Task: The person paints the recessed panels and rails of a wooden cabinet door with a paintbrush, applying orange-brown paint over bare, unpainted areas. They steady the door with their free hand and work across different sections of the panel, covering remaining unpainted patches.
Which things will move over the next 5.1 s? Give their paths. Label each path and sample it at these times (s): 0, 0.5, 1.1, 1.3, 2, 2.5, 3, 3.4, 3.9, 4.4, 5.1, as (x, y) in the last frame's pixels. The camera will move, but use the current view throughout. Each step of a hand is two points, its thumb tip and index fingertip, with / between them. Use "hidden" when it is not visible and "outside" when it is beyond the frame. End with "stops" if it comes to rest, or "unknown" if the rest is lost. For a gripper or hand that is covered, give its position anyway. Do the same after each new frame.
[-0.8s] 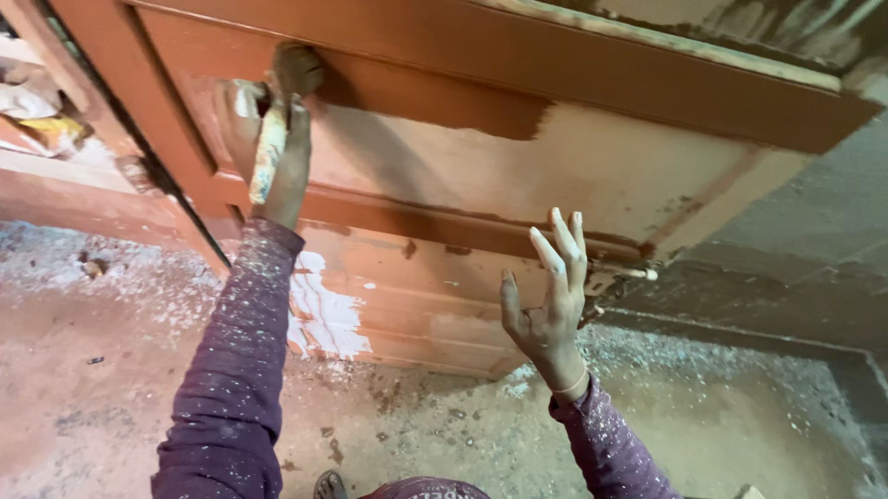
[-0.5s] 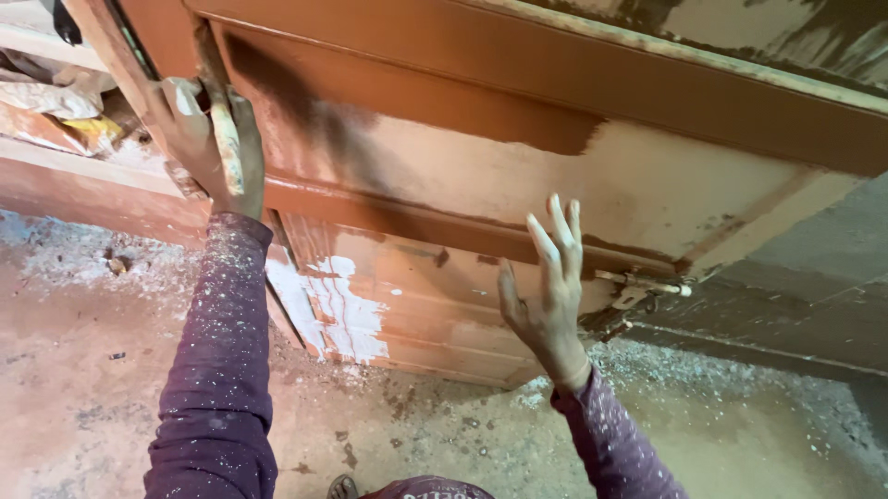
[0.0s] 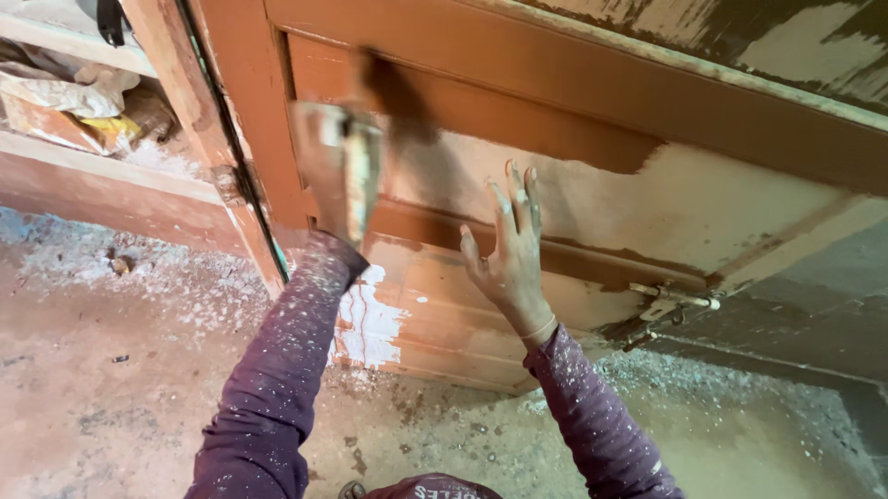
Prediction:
paintbrush with pale handle: (361, 150) (336, 137) (584, 182) (643, 197) (645, 212) (606, 203) (599, 205) (651, 210) (403, 144) (364, 142) (337, 140)
left hand: (361, 107)/(345, 93) (351, 110)/(334, 106) (598, 170)/(587, 150) (662, 187)/(649, 169) (660, 193)/(650, 186) (628, 177)/(610, 176) (617, 182)/(605, 179) (669, 200)/(657, 191) (426, 118)/(406, 115) (373, 132)/(334, 116) (357, 113)/(322, 91)
right hand: (470, 229)/(491, 181) (453, 231)/(480, 185) (639, 242)/(680, 219) (675, 259)/(714, 237) (703, 274)/(741, 252) (725, 281)/(759, 261) (713, 283)/(748, 262) (682, 276)/(720, 256) (599, 253)/(637, 230) (517, 242)/(558, 215) (507, 251)/(548, 225)

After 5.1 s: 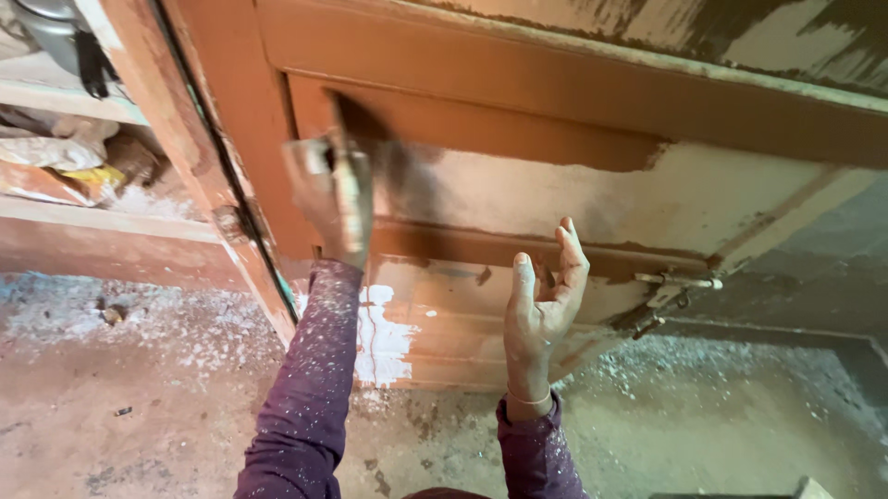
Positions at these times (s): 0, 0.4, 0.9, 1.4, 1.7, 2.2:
paintbrush with pale handle: (346, 172) (512, 190) (621, 202) (584, 211) (631, 210) (388, 174)
left hand: (364, 144)/(325, 126) (522, 171)/(504, 162) (642, 188)/(627, 183) (599, 188)/(588, 180) (642, 197)/(629, 190) (410, 149)/(398, 137)
right hand: (523, 261)/(560, 231) (595, 274)/(637, 251) (690, 274)/(730, 254) (686, 262)/(718, 238) (651, 257)/(677, 234) (544, 242)/(570, 218)

